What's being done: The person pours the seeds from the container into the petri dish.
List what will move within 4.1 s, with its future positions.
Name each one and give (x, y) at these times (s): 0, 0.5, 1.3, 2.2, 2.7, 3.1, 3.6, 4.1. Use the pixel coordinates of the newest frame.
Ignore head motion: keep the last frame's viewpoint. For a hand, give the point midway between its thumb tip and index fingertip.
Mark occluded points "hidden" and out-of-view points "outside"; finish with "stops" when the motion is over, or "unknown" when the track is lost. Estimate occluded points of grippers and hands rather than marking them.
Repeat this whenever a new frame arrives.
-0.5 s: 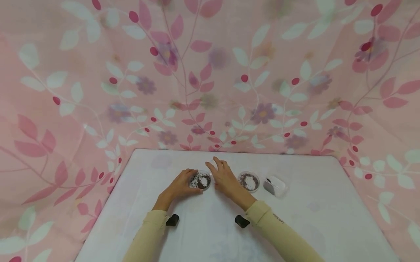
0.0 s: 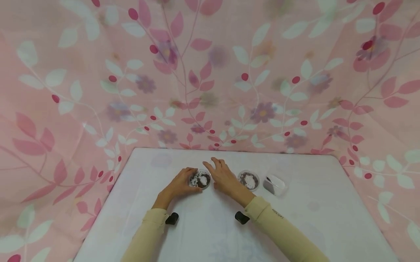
clear petri dish lid: (206, 173) (203, 175) (200, 177) (198, 178) stops
right hand: (207, 173) (201, 175) (197, 179) (192, 180) stops

